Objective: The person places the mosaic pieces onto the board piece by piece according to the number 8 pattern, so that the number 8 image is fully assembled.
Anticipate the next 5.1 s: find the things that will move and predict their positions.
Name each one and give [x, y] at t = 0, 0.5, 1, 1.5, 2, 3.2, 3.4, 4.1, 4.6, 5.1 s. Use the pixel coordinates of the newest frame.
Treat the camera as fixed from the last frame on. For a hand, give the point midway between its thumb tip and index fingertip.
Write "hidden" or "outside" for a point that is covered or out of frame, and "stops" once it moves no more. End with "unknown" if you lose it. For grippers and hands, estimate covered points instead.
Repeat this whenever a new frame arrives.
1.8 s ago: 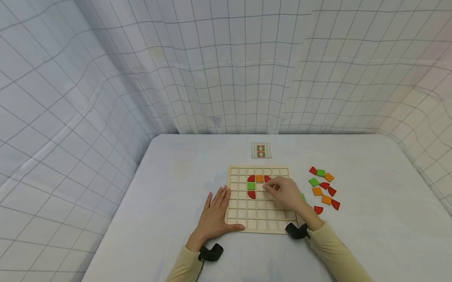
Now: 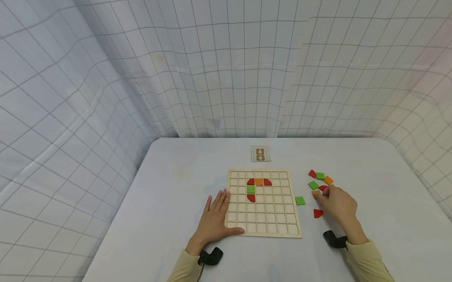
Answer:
orange square tile: [317, 193] [315, 192] [314, 193] [312, 193] [299, 190] [260, 195] stops
right hand: [312, 198] [310, 198] [308, 198] [306, 197] [294, 193] [255, 194] [254, 196] [255, 195] [290, 182] [305, 186]

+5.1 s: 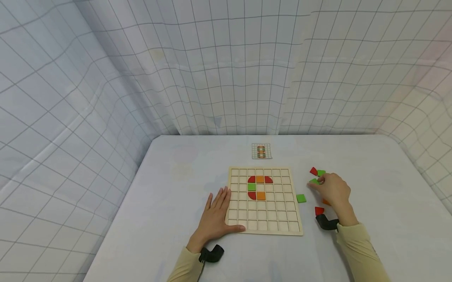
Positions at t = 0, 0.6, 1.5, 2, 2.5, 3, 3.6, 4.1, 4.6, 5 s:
green square tile: [314, 182] [311, 182] [277, 183] [270, 188] stops
right hand: [307, 184] [305, 183] [272, 182] [265, 185] [264, 185] [264, 186] [284, 174] [304, 170] [303, 173] [301, 174]

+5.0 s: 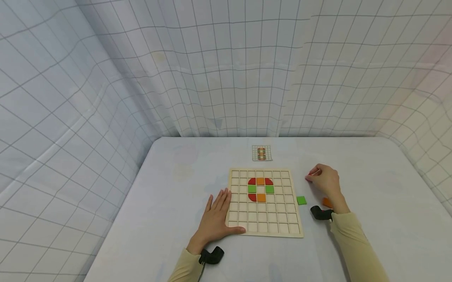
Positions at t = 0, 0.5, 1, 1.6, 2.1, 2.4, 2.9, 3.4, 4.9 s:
red quarter-circle tile: [311, 175] [295, 184] [274, 194] [270, 197] stops
right hand: [302, 176] [290, 180] [270, 193] [265, 195] [266, 195] [266, 194] [284, 187] [309, 184] [315, 190]

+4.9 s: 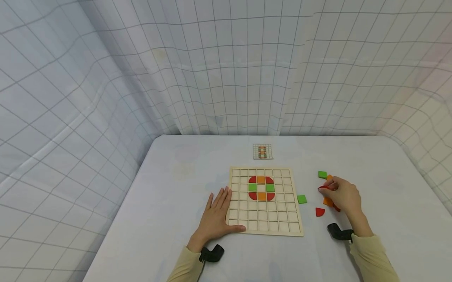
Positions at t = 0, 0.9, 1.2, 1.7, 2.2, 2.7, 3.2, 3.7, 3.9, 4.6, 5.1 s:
red quarter-circle tile: [324, 187] [278, 194] [264, 199] [254, 204] stops
right hand: [315, 189] [272, 195] [258, 198] [248, 202] [245, 203] [246, 203] [252, 202] [286, 196] [300, 194] [319, 201] [320, 204]

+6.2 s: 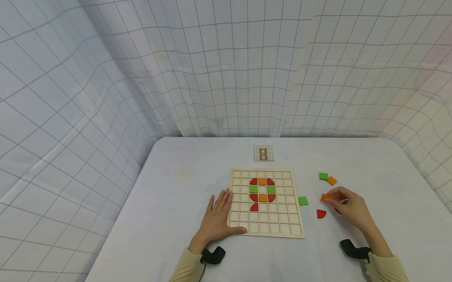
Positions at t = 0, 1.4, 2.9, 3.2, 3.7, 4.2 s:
orange square tile: [326, 197] [268, 205] [263, 207] stops
right hand: [319, 198] [263, 204] [257, 205] [256, 206] [278, 201] [306, 206]

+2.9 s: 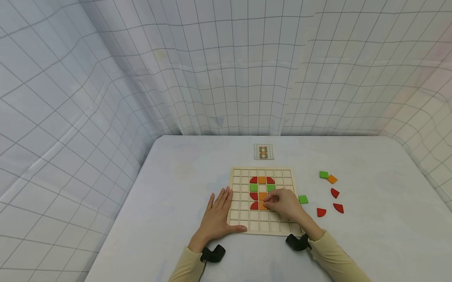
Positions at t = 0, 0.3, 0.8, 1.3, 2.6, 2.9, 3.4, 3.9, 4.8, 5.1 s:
red quarter-circle tile: [321, 212] [321, 212] [321, 212] [321, 212] [320, 209] [320, 209] [310, 208] [286, 204] [272, 205] [272, 206]
right hand: [257, 204] [256, 205] [278, 200] [306, 205] [312, 210] [311, 211] [302, 209] [279, 204] [265, 203] [264, 204]

